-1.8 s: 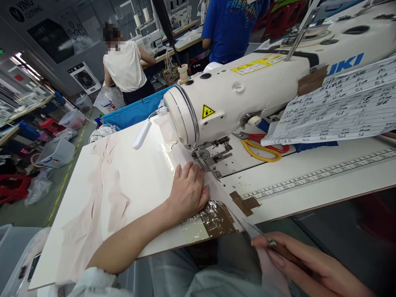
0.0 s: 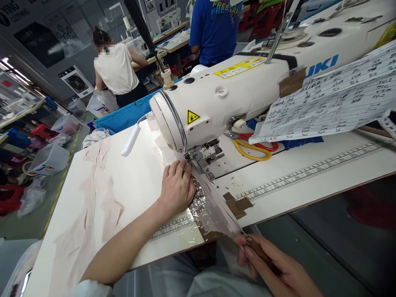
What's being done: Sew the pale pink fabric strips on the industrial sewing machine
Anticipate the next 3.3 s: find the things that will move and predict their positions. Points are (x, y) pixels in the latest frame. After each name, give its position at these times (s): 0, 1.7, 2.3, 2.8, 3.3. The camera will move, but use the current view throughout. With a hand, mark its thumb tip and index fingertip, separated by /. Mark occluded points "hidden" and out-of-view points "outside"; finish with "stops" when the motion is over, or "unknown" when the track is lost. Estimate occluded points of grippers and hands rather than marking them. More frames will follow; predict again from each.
wooden-handled awl: (252, 244) (206, 214) (208, 186) (204, 178) (203, 177)
pale pink fabric piece: (217, 213) (210, 253) (211, 213) (209, 208) (207, 206)
left hand: (191, 178)/(191, 165) (189, 166)/(188, 167) stops
right hand: (245, 245)/(232, 242) (219, 231)/(210, 231) (213, 191)/(208, 180) (210, 187)/(202, 173) (208, 185)/(200, 175)

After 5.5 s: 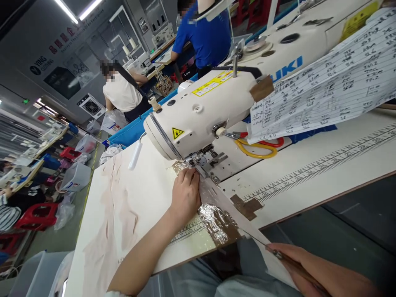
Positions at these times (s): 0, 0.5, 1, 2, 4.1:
wooden-handled awl: hidden hidden hidden (228, 205) (281, 230)
pale pink fabric piece: (232, 214) (240, 219) (235, 228) (220, 220) (222, 213)
left hand: (193, 183)/(202, 174) (190, 184)/(199, 174) (190, 185)/(199, 175) (189, 183)/(197, 175) (238, 241)/(236, 238)

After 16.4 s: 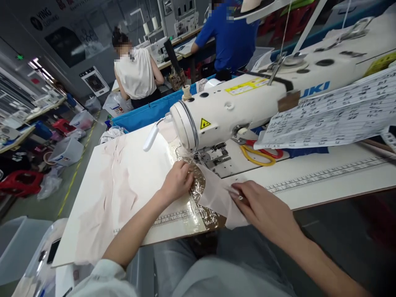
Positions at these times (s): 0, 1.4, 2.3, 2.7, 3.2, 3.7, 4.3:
wooden-handled awl: (239, 196) (226, 190) (212, 181) (210, 179) (211, 180) (211, 179) (210, 176)
pale pink fabric piece: (218, 195) (203, 200) (204, 204) stops
left hand: (192, 173)/(195, 169) (192, 161)/(193, 163) (192, 161)/(194, 163) (192, 161)/(191, 164) (192, 161)/(193, 162) (190, 162)/(191, 163) (189, 164)/(191, 163)
right hand: (236, 194)/(235, 190) (222, 191)/(220, 190) (220, 176)/(212, 176) (217, 175)/(210, 173) stops

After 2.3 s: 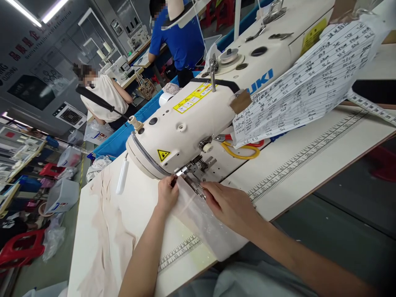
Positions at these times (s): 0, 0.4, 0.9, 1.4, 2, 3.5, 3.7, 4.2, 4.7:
wooden-handled awl: (203, 196) (201, 195) (202, 196) (201, 194) (200, 191) (243, 234) (240, 235) (242, 232) (238, 240)
pale pink fabric piece: (205, 223) (205, 222) (205, 225) (204, 224) (202, 222) (217, 223) (217, 223) (230, 237) (220, 229)
left hand: (179, 178)/(181, 178) (178, 178)/(179, 181) (178, 177)/(181, 177) (177, 179)/(179, 180) (177, 181)/(179, 179) (184, 194)/(190, 182) (187, 196)/(190, 181) stops
right hand: (208, 190)/(202, 190) (205, 189)/(199, 187) (208, 189)/(201, 187) (206, 188)/(200, 186) (206, 190)/(199, 186) (231, 230)/(225, 223) (237, 234)/(221, 221) (225, 230)/(220, 229) (231, 236)/(219, 235)

